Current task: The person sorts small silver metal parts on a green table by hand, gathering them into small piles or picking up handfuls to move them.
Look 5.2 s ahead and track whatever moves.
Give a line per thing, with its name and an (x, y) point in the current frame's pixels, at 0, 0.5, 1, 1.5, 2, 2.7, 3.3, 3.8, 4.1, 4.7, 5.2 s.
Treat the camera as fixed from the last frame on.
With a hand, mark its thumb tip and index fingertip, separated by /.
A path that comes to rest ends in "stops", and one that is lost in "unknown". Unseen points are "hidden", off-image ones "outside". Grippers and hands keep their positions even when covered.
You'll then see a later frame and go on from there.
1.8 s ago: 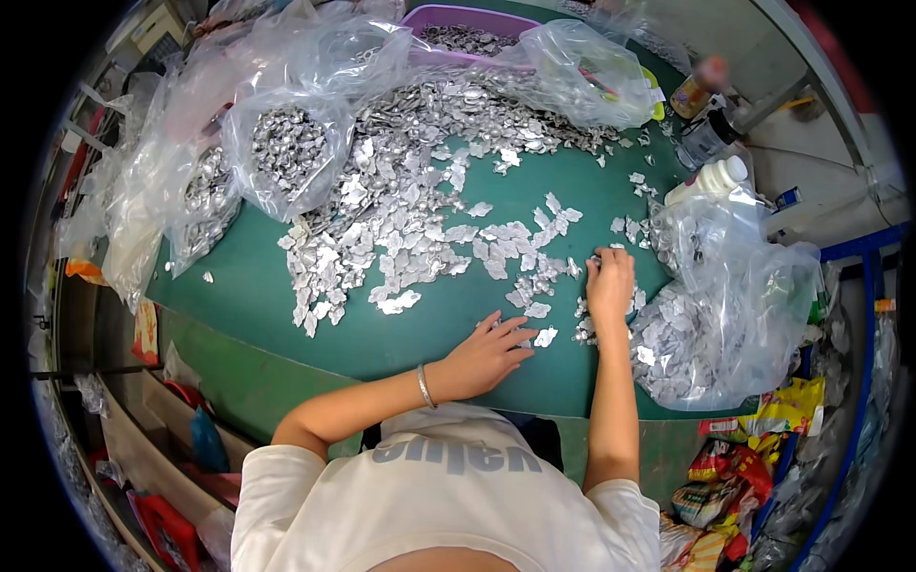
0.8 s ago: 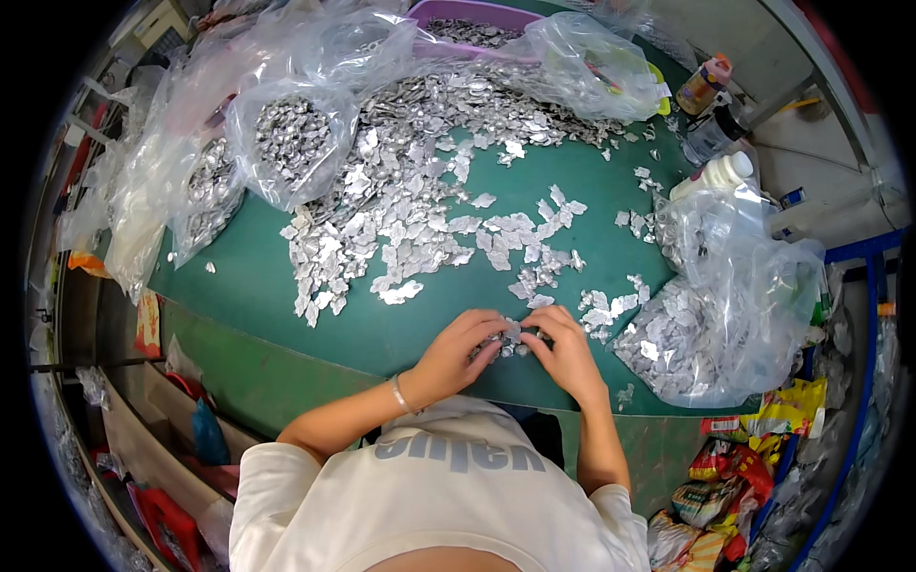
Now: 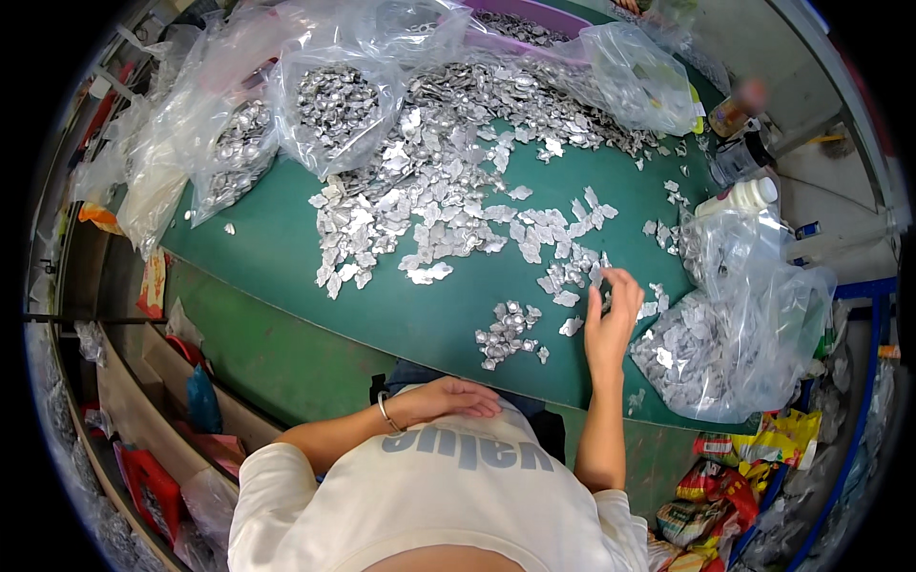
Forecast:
handful of small silver metal parts: (507, 333) (481, 351) (455, 394) (406, 395) (326, 120) hidden hidden hidden hidden hidden hidden
few silver metal pieces: hidden hidden hidden hidden hidden hidden hidden (361, 232) (368, 254) (398, 318) (407, 291)
left hand: (481, 398)/(496, 398) (457, 342)/(507, 380) (457, 356)/(473, 370) (411, 375)/(427, 387) (292, 87)/(313, 79) (372, 270)/(358, 238) (417, 249)/(413, 222) (365, 238)/(356, 215) (386, 254)/(377, 223) (416, 321)/(427, 314) (416, 290)/(422, 276)
right hand: (593, 287)/(600, 273) (478, 373)/(478, 328) (462, 419)/(442, 408) (499, 352)/(492, 352) (495, 348)/(490, 349) (376, 259)/(372, 215) (509, 262)/(507, 241) (416, 256)/(404, 224) (478, 291)/(468, 263) (495, 259)/(510, 217) (528, 319)/(526, 300)

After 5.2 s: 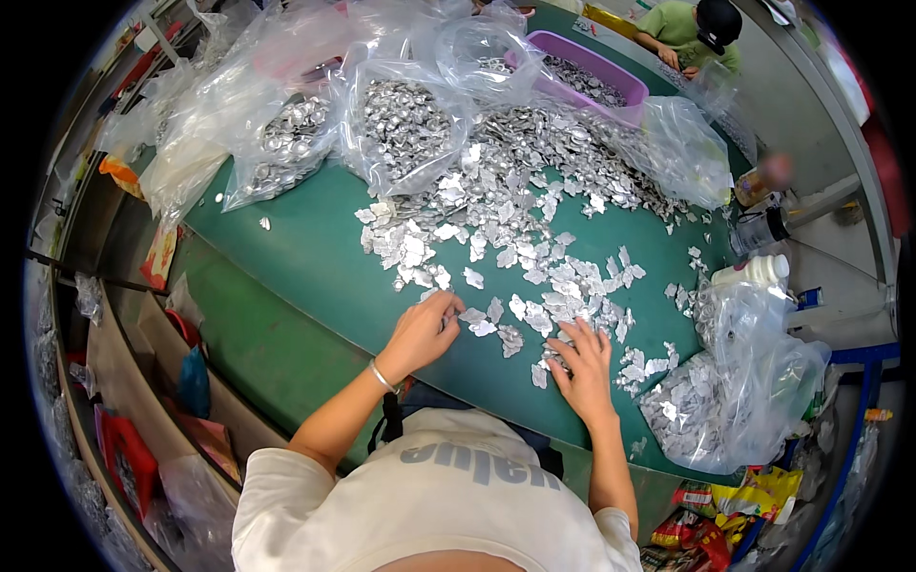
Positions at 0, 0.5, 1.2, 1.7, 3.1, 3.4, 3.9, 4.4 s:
few silver metal pieces: (442, 320) (455, 343) (452, 345) (469, 342) hidden hidden hidden hidden
left hand: (451, 320)/(459, 308) (465, 315)/(481, 312) (462, 321)/(474, 307) (464, 321)/(490, 318) (451, 301)/(454, 263) (508, 361)/(529, 337) (469, 370)/(483, 348) (495, 367)/(514, 342)
right hand: (551, 362)/(552, 344) (558, 310)/(578, 280) (586, 342)/(594, 327) (536, 361)/(548, 326) (491, 355)/(495, 312) (541, 340)/(549, 317) (553, 336)/(559, 312) (527, 369)/(531, 347)

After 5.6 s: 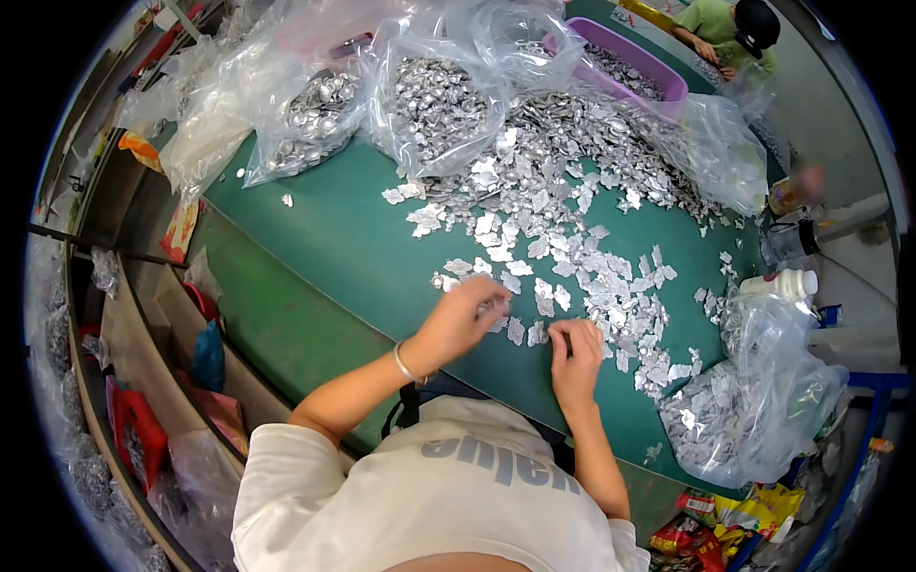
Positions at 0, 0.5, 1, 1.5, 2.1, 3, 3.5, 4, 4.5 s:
handful of small silver metal parts: hidden (522, 369) (522, 369) (522, 369) (522, 369) (529, 369) (525, 371) (534, 377) (541, 382)
left hand: (502, 313)/(506, 299) (493, 342)/(498, 323) (497, 361)/(502, 351) (460, 337)/(466, 316) (439, 321)/(448, 304) (507, 384)/(533, 370) (477, 341)/(484, 321) (522, 378)/(540, 363) (520, 396)/(549, 389)
right hand: (549, 333)/(552, 328) (542, 365)/(547, 351) (582, 304)/(597, 279) (562, 296)/(565, 281) (604, 356)/(617, 340) (568, 379)/(577, 365) (549, 380)/(558, 369) (602, 386)/(609, 378) (561, 372)/(575, 348)

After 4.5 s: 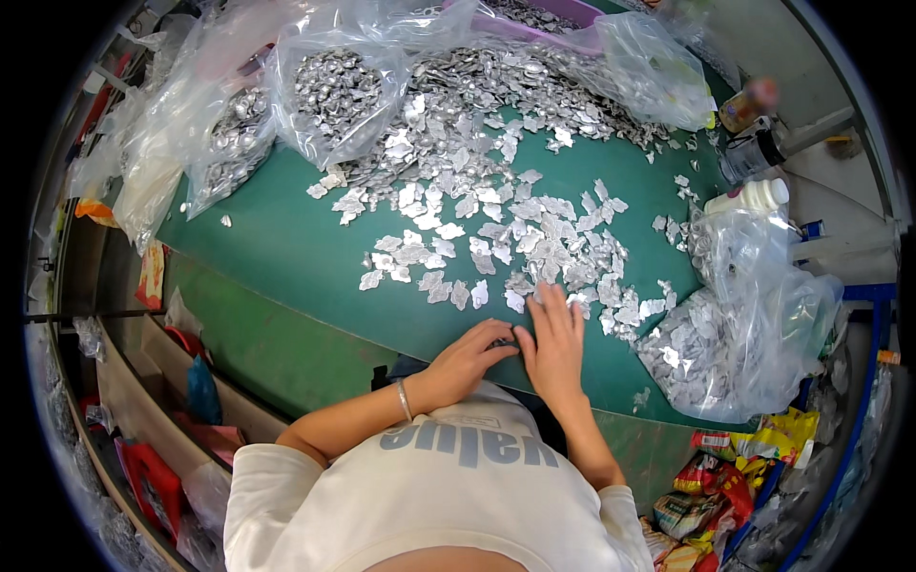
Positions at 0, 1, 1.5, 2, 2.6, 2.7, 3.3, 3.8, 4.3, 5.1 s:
left hand: (484, 363)/(511, 351) (523, 318)/(535, 302) (517, 327)/(532, 313) (526, 355)/(552, 339) (528, 357)/(553, 337) (534, 366)/(559, 348) (544, 376)/(569, 358) (517, 371)/(535, 359) (512, 370)/(522, 359) (504, 353)/(514, 337)
right hand: (521, 330)/(530, 303) (553, 336)/(565, 329) (575, 314)/(585, 311) (569, 285)/(585, 283) (585, 328)/(596, 326) (600, 318)/(613, 313) (610, 333)/(619, 332) (618, 306)/(636, 290) (614, 293)/(623, 289) (623, 295)/(624, 293)

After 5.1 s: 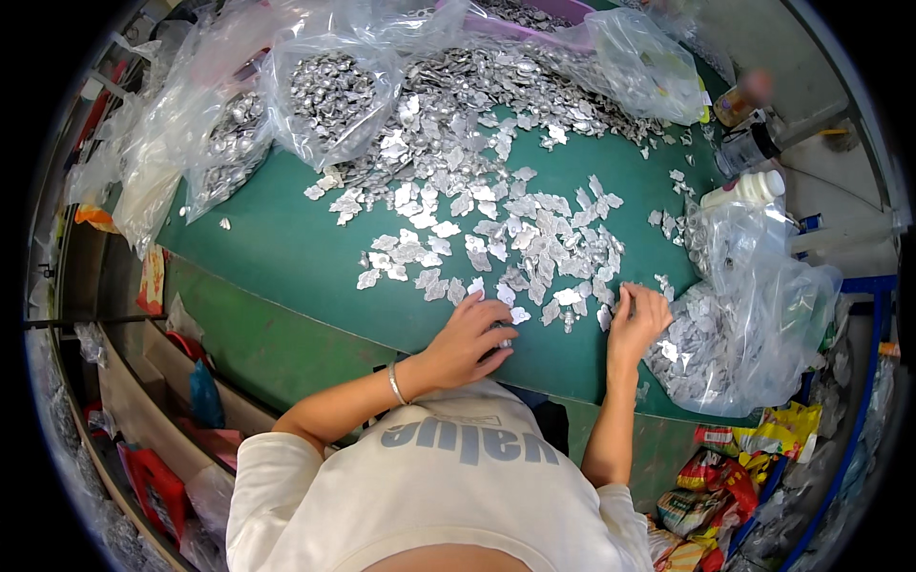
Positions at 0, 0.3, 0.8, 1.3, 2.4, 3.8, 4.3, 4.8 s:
handful of small silver metal parts: (502, 340) (491, 333) (510, 338) (513, 342) (446, 381) hidden hidden hidden
left hand: (503, 349)/(512, 333) (474, 336)/(486, 317) (494, 346)/(508, 325) (509, 331)/(513, 320) (455, 347)/(475, 359) (330, 80)/(329, 59) (441, 209)/(437, 169) (446, 293)/(455, 256)
right hand: (620, 290)/(622, 288) (516, 343)/(515, 334) (541, 305)/(544, 298) (552, 314)/(551, 303) (458, 409)/(440, 400) (474, 307)/(472, 278) (566, 280)/(574, 259) (536, 285)/(559, 256)

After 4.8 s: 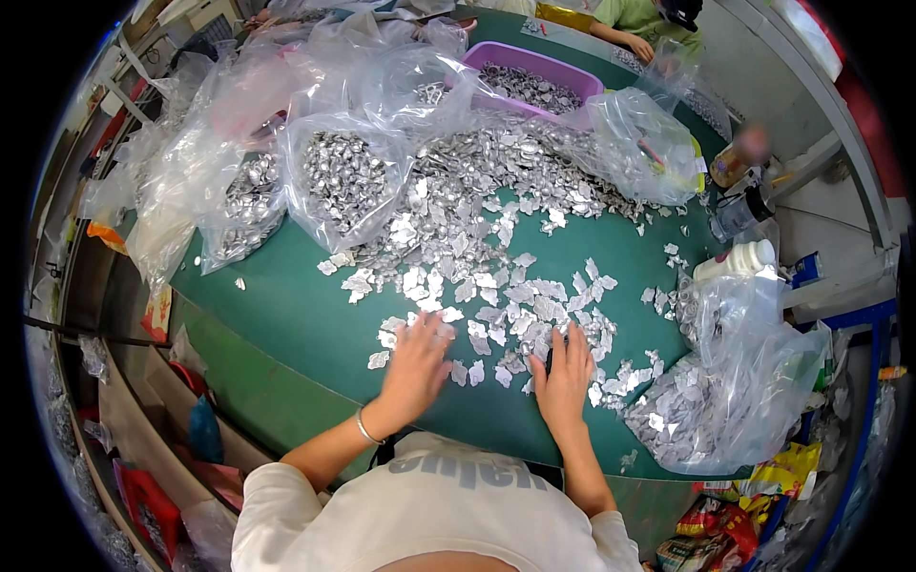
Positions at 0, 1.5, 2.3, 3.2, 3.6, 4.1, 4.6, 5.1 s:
left hand: (448, 368)/(457, 335) (467, 345)/(481, 333) (478, 350)/(478, 337) (483, 409)/(492, 396) (489, 360)/(503, 347) (504, 435)/(517, 424) (517, 359)/(533, 334) (519, 345)/(537, 323)
right hand: (533, 361)/(555, 334) (535, 354)/(535, 349) (563, 348)/(573, 335) (557, 399)/(567, 388) (517, 424)/(526, 409) (561, 367)/(569, 346) (606, 326)/(614, 317) (558, 374)/(569, 363)

